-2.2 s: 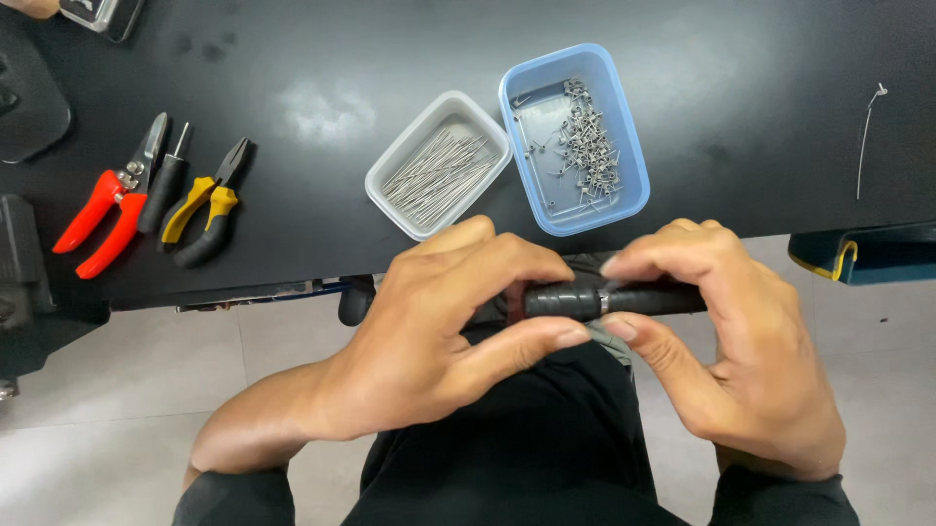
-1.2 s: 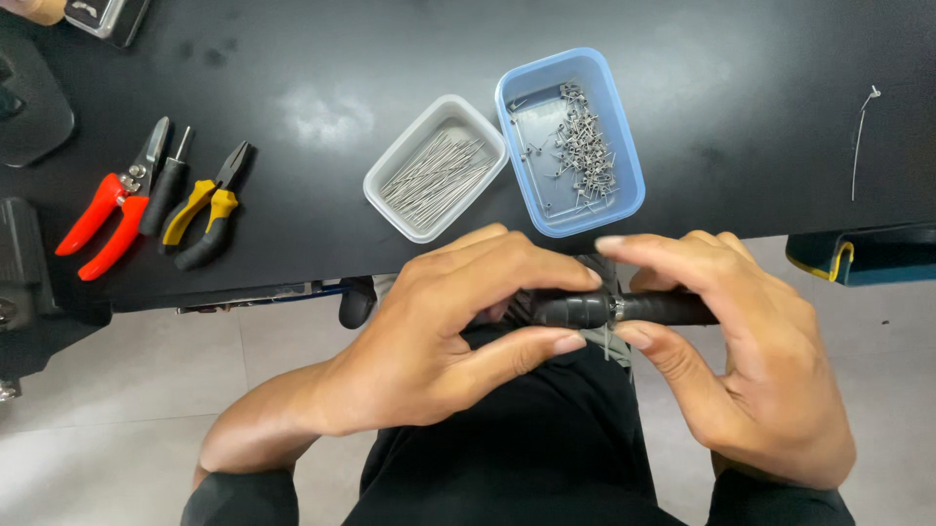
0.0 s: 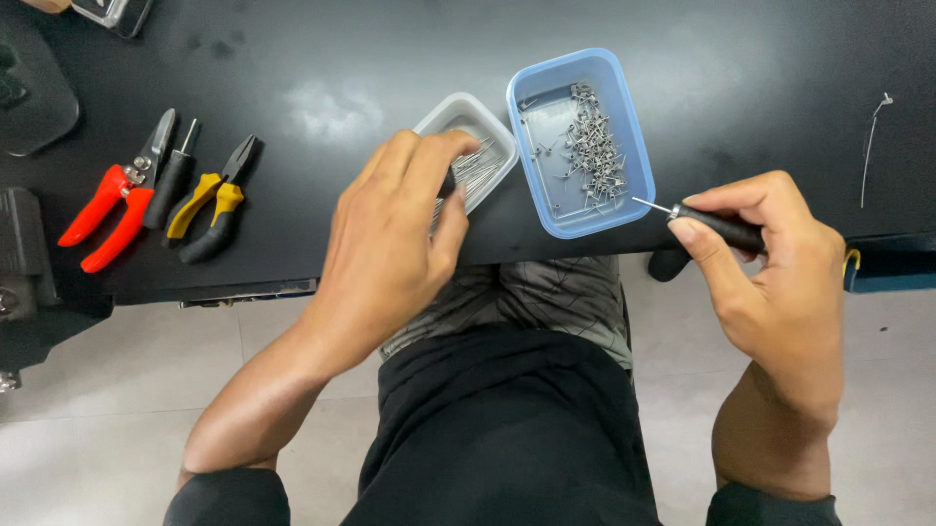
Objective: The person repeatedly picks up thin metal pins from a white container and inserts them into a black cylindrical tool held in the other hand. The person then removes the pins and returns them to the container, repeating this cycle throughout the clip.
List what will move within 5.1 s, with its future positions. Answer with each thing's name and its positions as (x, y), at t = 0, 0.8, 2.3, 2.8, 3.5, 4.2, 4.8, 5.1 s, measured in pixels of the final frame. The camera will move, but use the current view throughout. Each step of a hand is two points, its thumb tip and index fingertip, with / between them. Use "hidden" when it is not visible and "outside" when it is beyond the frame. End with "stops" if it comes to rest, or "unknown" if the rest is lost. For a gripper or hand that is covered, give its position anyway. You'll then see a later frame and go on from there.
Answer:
black-handled tool with metal rod tip: (714, 226) (636, 222) (657, 295) (640, 303) (655, 311) (644, 324) (660, 323) (653, 300)
black cylindrical winding tool: (445, 184) hidden (578, 283) (567, 301) (561, 310) (565, 334) (563, 330) (556, 302)
thin metal pin: hidden hidden (617, 259) (611, 281) (602, 313) hidden hidden (596, 305)
left hand: (454, 199)/(470, 148) (442, 161)/(431, 179) (551, 228)/(544, 280) (579, 343)/(583, 264) (569, 332)/(561, 304) (572, 342)/(592, 308) (568, 319)/(606, 313) (572, 334)/(587, 278)
right hand: (683, 222)/(697, 206) (604, 219)/(617, 201) (612, 291)/(643, 269) (624, 308)/(585, 260) (617, 329)/(634, 287) (626, 334)/(593, 274) (617, 339)/(634, 295) (625, 319)/(627, 281)

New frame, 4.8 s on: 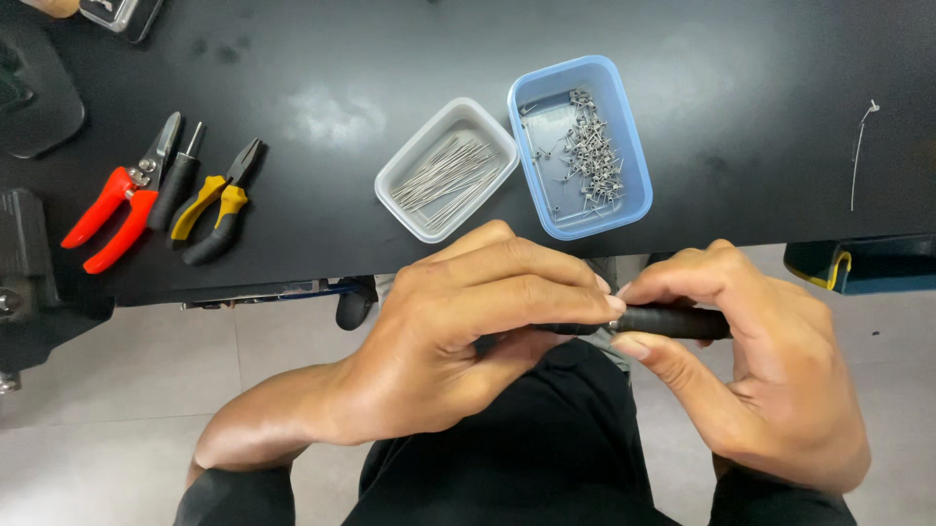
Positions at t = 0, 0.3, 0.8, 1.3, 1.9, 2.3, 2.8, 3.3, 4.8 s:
black-handled tool with metal rod tip: (661, 321) (653, 300) (666, 228) (637, 212) (612, 272) (627, 298) (641, 296) (631, 313) (638, 325)
black cylindrical winding tool: (567, 327) (561, 301) hidden hidden (484, 291) (495, 313) (563, 284) (567, 322) (569, 319)
thin metal pin: hidden hidden hidden hidden (563, 284) (575, 306) (601, 257) (592, 364) hidden
left hand: (572, 317)/(610, 310) (576, 331)/(590, 277) (446, 166)/(424, 181) (446, 157)/(442, 172) (556, 295)/(545, 300) (567, 313)/(559, 312) (548, 246)/(506, 314) (559, 324)/(578, 292) (581, 356)/(594, 276)
right hand: (619, 337)/(635, 295) (626, 318)/(628, 281) (634, 227)/(646, 211) (607, 215)/(628, 186) (588, 286)/(589, 254) (594, 313)/(602, 276) (599, 290)/(627, 270) (616, 321)/(580, 275) (635, 330)/(598, 285)

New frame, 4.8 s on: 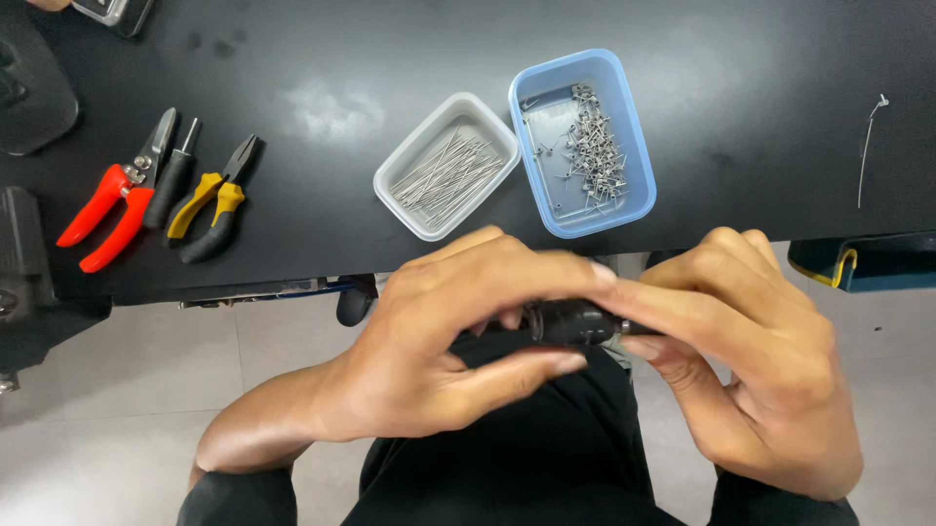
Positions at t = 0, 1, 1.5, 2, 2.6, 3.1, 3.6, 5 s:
black-handled tool with metal rod tip: (641, 327) (702, 218) (637, 217) (631, 263) (645, 293) (628, 311) hidden (665, 320)
black cylindrical winding tool: (570, 321) (469, 202) (481, 243) (496, 289) (569, 283) (562, 306) hidden (567, 323)
thin metal pin: hidden hidden hidden (576, 273) (599, 242) (593, 254) (585, 267) hidden
left hand: (583, 359)/(596, 278) (479, 223)/(488, 183) (471, 167)/(460, 187) (565, 285)/(549, 292) (554, 246)/(538, 326) (581, 361)/(575, 253) (574, 314)/(572, 314) (588, 339)/(610, 313)
right hand: (637, 332)/(600, 286) (670, 216)/(684, 199) (610, 215)/(619, 195) (604, 272)/(613, 242) (605, 283)/(630, 266) (617, 305)/(577, 281) (622, 314)/(586, 305) (629, 336)/(637, 298)

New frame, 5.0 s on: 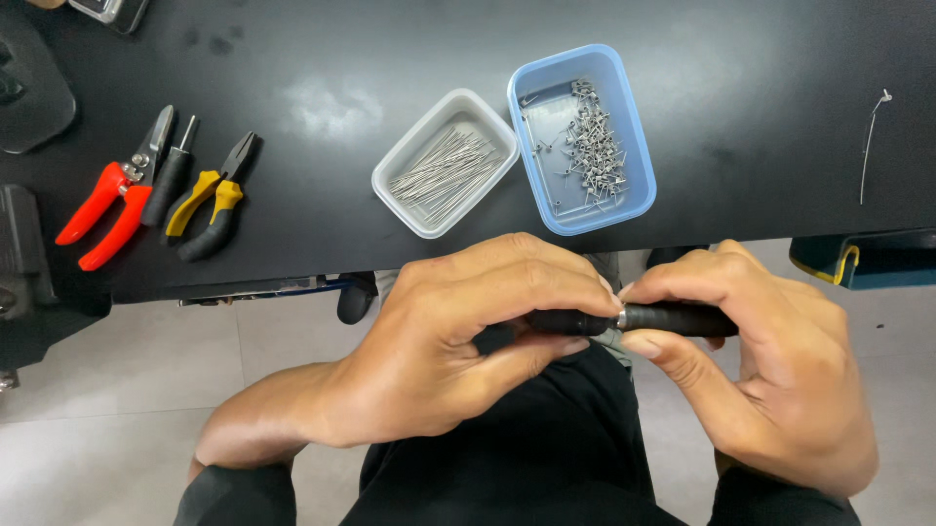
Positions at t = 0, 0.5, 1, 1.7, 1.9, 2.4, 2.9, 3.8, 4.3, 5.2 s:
black-handled tool with metal rod tip: (667, 319) (701, 223) (649, 212) (626, 283) (637, 291) (635, 272) (653, 287) hidden hidden (649, 313)
black cylindrical winding tool: (567, 321) (482, 214) (435, 202) (494, 290) (507, 305) (572, 267) (570, 289) (551, 298) (558, 307) (577, 322)
thin metal pin: hidden hidden hidden (542, 332) (588, 299) (595, 265) (602, 232) (598, 255) (595, 269) hidden
left hand: (589, 338)/(611, 312) (504, 235)/(503, 194) (467, 172)/(464, 178) (572, 297)/(556, 302) (579, 307)/(566, 301) (560, 333)/(630, 232) (577, 315)/(590, 266) (576, 335)/(569, 238) (594, 366)/(586, 256) (573, 321)/(601, 302)
right hand: (631, 335)/(638, 296) (672, 220)/(680, 201) (618, 212)/(630, 195) (594, 298)/(604, 261) (594, 305)/(611, 270) (601, 290)/(627, 244) (610, 312)/(611, 228) (616, 307)/(570, 273) (628, 311)/(585, 289) (642, 321)/(598, 270)

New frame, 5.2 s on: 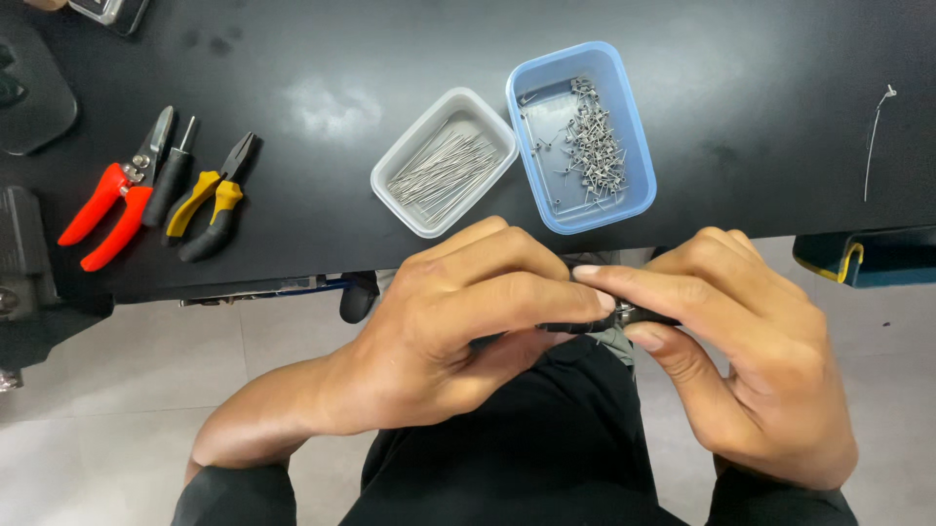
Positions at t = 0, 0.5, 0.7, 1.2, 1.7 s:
black-handled tool with metal rod tip: (646, 314) (666, 314) (662, 312) (689, 231) (620, 227)
black cylindrical winding tool: (573, 324) (570, 309) (566, 314) (514, 279) (472, 251)
left hand: (570, 323)/(597, 304) (589, 339)/(614, 293) (588, 341)/(612, 297) (449, 183)/(453, 151) (536, 239)/(528, 250)
right hand: (639, 323)/(596, 271) (634, 329)/(649, 288) (639, 320)/(633, 294) (665, 226)/(672, 213) (588, 237)/(611, 198)

